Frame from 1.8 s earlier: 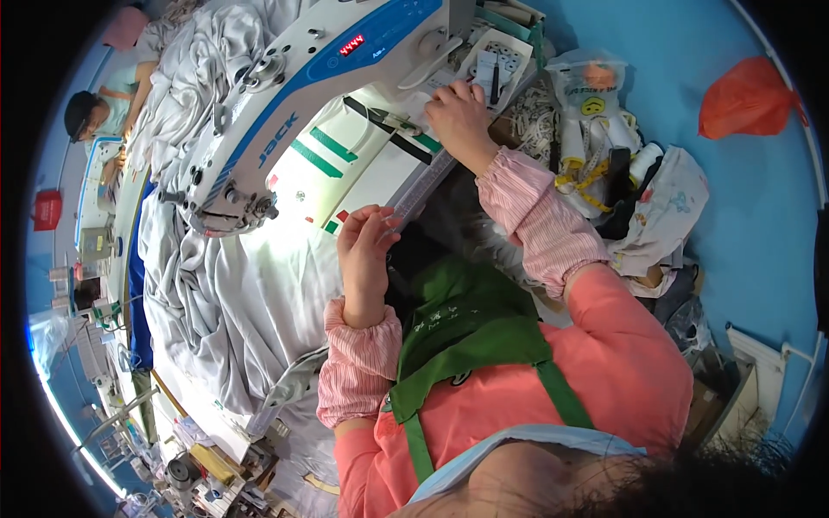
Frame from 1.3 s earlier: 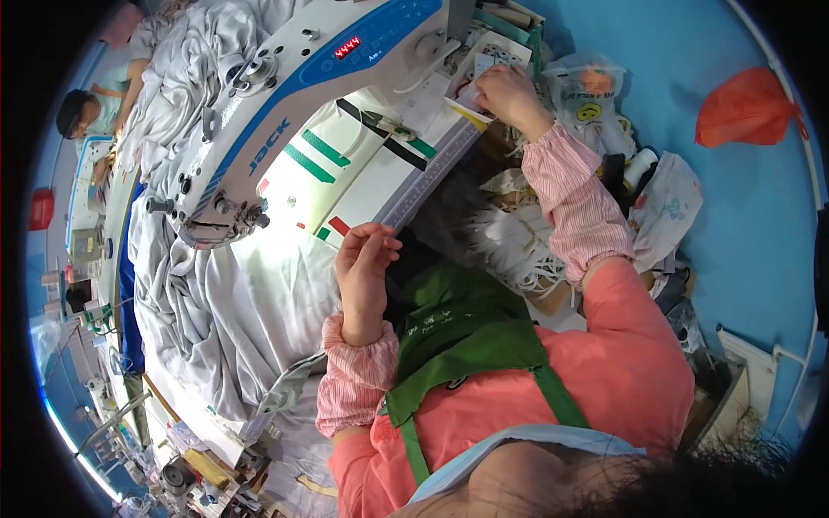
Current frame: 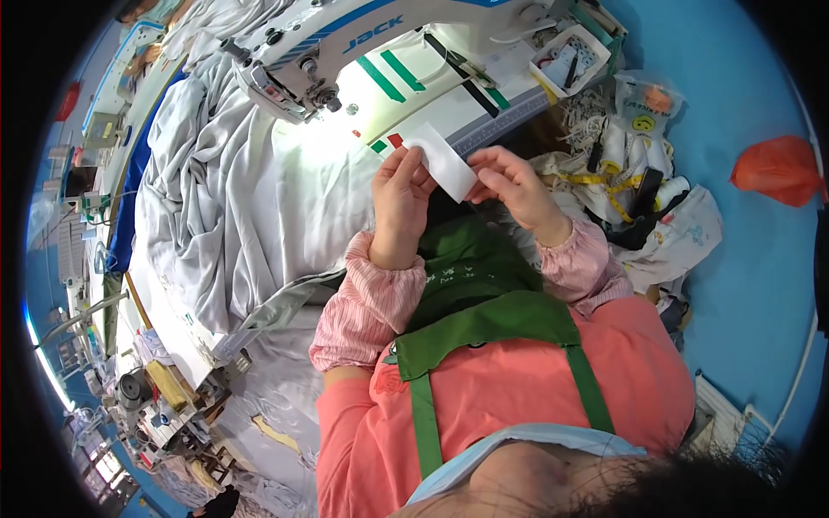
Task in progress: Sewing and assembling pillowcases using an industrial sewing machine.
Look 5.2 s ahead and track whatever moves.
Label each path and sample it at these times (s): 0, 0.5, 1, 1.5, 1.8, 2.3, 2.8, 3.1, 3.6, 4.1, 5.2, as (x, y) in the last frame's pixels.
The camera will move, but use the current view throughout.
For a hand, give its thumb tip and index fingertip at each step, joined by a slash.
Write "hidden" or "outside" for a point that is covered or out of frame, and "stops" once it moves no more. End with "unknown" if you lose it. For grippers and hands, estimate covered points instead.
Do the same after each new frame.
light grey pillowcase fabric: (253, 201) (253, 201) (253, 201) (253, 201) (253, 201) (253, 201) (253, 201) (249, 192) (243, 183) stops
white care label: (440, 162) (420, 173) (421, 180) (417, 185) (405, 190) (382, 203) (314, 189) (336, 137) (331, 134) stops
left hand: (410, 148)/(419, 146) (405, 170)/(415, 168) (400, 179)/(416, 169) (402, 176)/(410, 170) (393, 191)/(392, 175) (373, 211)/(375, 199) (315, 183)/(316, 177) (330, 151)/(331, 143) (324, 149)/(327, 141) (322, 147)/(326, 137) (320, 153)/(325, 140)
right hand: (480, 173)/(470, 170) (447, 189)/(447, 183) (435, 174)/(439, 174) (430, 170)/(435, 164) (416, 172)/(419, 171) (391, 199)/(389, 198) (470, 237)/(450, 244) (416, 195)/(401, 195) (395, 224)/(385, 218) stops

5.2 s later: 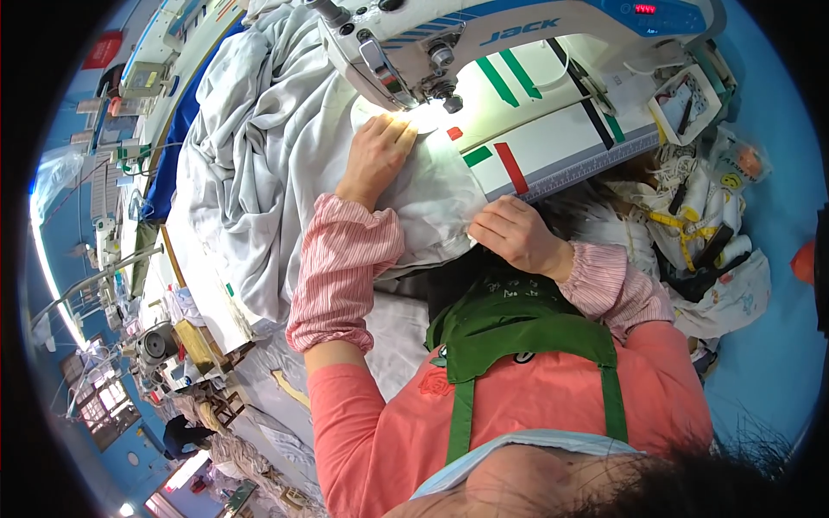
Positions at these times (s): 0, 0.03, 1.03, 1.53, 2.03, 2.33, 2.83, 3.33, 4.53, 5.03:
light grey pillowcase fabric: (308, 155) (308, 155) (310, 174) (311, 220) (315, 194) (315, 191) (316, 200) (316, 201) (306, 172) (290, 152)
left hand: (407, 141)/(415, 127) (407, 141)/(415, 127) (376, 209)/(371, 179) (336, 298)/(329, 283) (291, 315)/(290, 307) (294, 308)/(292, 301) (300, 310)/(298, 302) (303, 309)/(302, 303) (293, 286)/(293, 281) (279, 259)/(279, 252)
right hand: (486, 238)/(477, 227) (485, 238)/(477, 227) (476, 203)/(465, 200) (491, 183)/(481, 181) (484, 189)/(481, 181) (490, 189)/(479, 191) (498, 196)/(493, 194) (497, 195)/(502, 199) (481, 188)/(475, 185) (461, 153)/(454, 151)

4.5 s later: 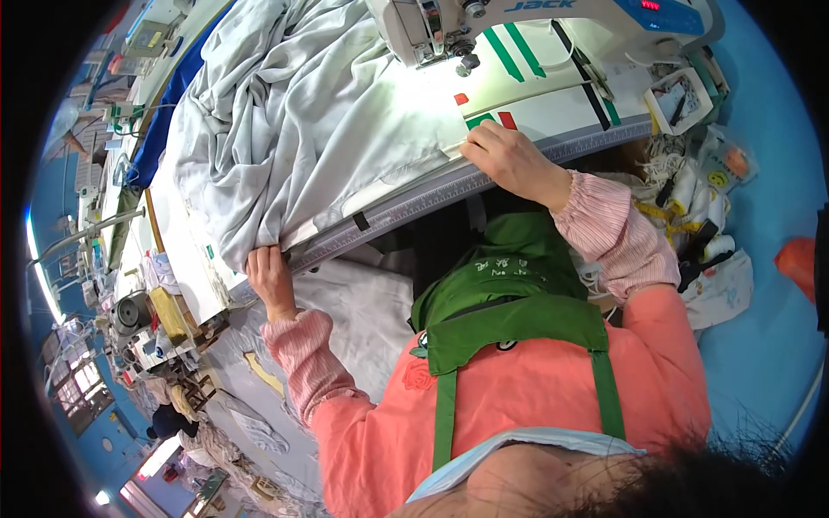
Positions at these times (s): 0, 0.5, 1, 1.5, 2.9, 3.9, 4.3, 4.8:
light grey pillowcase fabric: (304, 129) (289, 109) (292, 97) (292, 113) (273, 115) (279, 106) stops
left hand: (277, 249)/(277, 243) (265, 220)/(265, 212) (260, 211)/(260, 199) (439, 136)/(438, 114) (378, 113)/(374, 108) (415, 108)/(420, 100) stops
right hand: (480, 155)/(474, 151) (463, 121)/(456, 118) (460, 113)/(452, 110) (457, 125)/(451, 119) (420, 94)/(426, 92) (477, 91)/(479, 78) (474, 96)/(474, 83) (459, 99)/(445, 91)

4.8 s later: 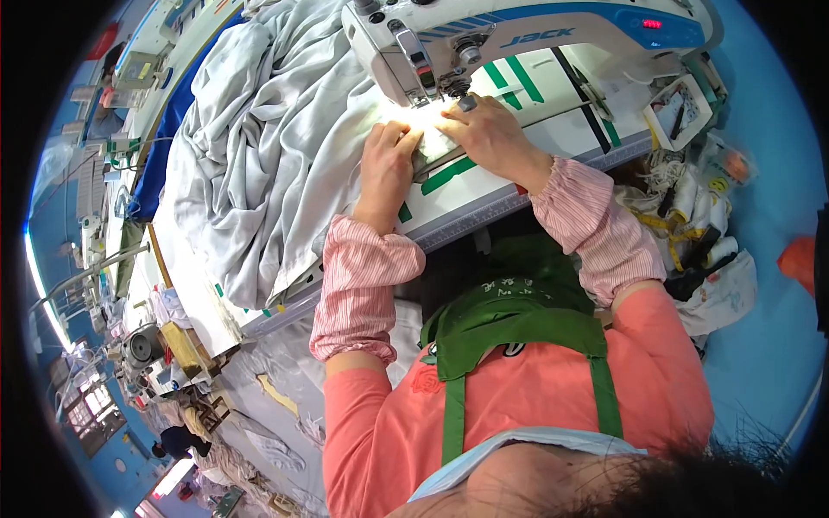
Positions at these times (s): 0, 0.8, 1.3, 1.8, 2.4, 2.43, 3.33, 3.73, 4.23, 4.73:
light grey pillowcase fabric: (275, 153) (271, 149) (271, 149) (268, 147) (258, 133) (255, 133) (300, 145) (319, 166) (339, 214) (326, 183)
left hand: (410, 145)/(421, 131) (403, 131)/(413, 119) (410, 139)/(420, 128) (405, 131)/(415, 119) (382, 129)/(395, 124) (384, 127)/(397, 123) (421, 159)/(406, 133) (427, 249)/(420, 225) (475, 350)/(477, 347) (476, 221)/(481, 205)
right hand: (456, 130)/(442, 122) (458, 96)/(461, 95) (453, 130)/(443, 128) (453, 123)/(447, 115) (366, 196)/(357, 190) (361, 200)/(353, 195) (490, 230)/(480, 224) (489, 229)/(479, 221) (476, 263)/(466, 261) (505, 275)/(498, 269)

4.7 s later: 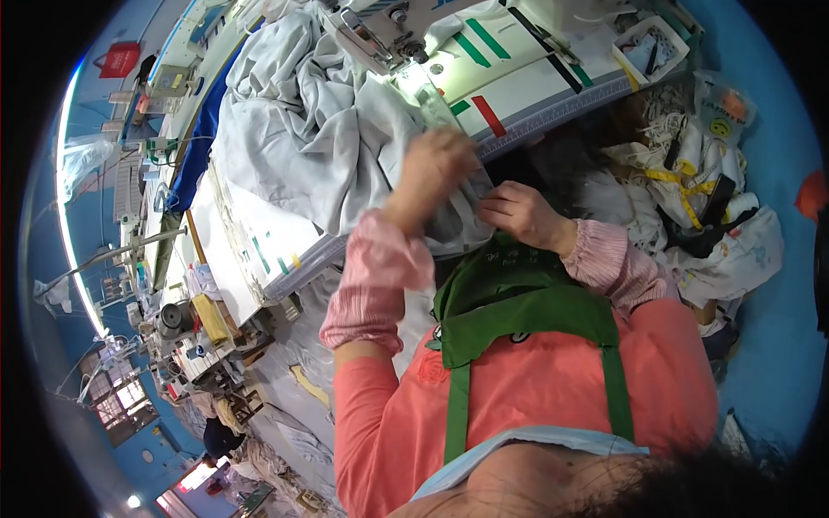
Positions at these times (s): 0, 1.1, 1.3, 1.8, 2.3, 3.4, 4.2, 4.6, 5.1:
light grey pillowcase fabric: (330, 142) (330, 133) (324, 133) (318, 127) (307, 120) (306, 119) (301, 112) stops
left hand: (463, 167)/(465, 152) (440, 128)/(435, 103) (436, 131)/(421, 99) (423, 111)/(411, 88) (403, 94)/(391, 80) (434, 144)/(434, 122) (417, 123)/(423, 113) (410, 111)/(415, 102) (399, 101)/(405, 94)
right hand: (499, 219)/(490, 212) (497, 223)/(488, 211) (497, 220)/(490, 211) (489, 193)/(477, 185) (480, 170)/(464, 165) (461, 162)/(455, 153) (454, 130)/(445, 125) (450, 116)/(441, 111) (442, 102)/(436, 99)

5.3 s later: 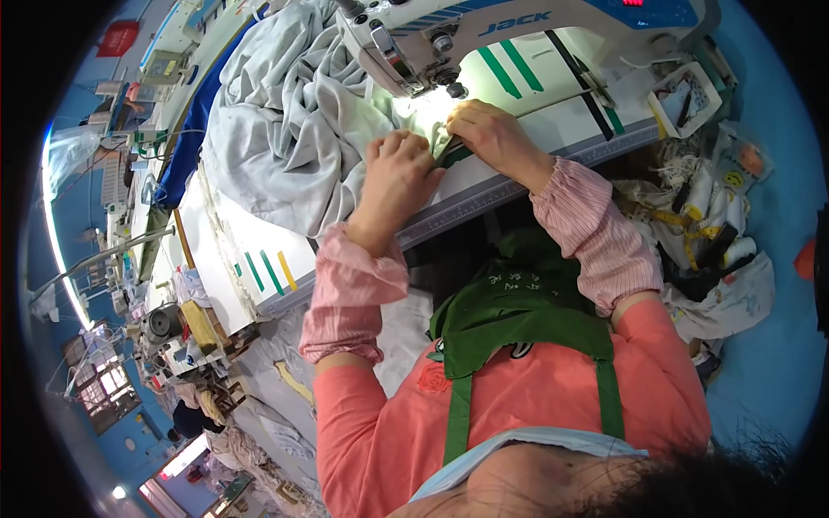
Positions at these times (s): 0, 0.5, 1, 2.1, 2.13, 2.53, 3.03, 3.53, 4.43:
light grey pillowcase fabric: (301, 127) (301, 123) (300, 125) (294, 123) (294, 123) (294, 121) (303, 126) (283, 112) (284, 123)
left hand: (432, 166)/(431, 158) (453, 152)/(450, 140) (450, 157)/(441, 127) (435, 131)/(425, 108) (435, 131)/(424, 108) (434, 131)/(423, 107) (448, 152)/(440, 140) (380, 131)/(389, 108) (419, 135)/(425, 116)
right hand: (461, 136)/(453, 127) (472, 164)/(466, 159) (470, 161)/(462, 151) (460, 133)/(449, 121) (460, 132)/(448, 121) (458, 131)/(448, 121) (462, 99)/(463, 96) (452, 118)/(450, 109) (453, 122)/(444, 109)

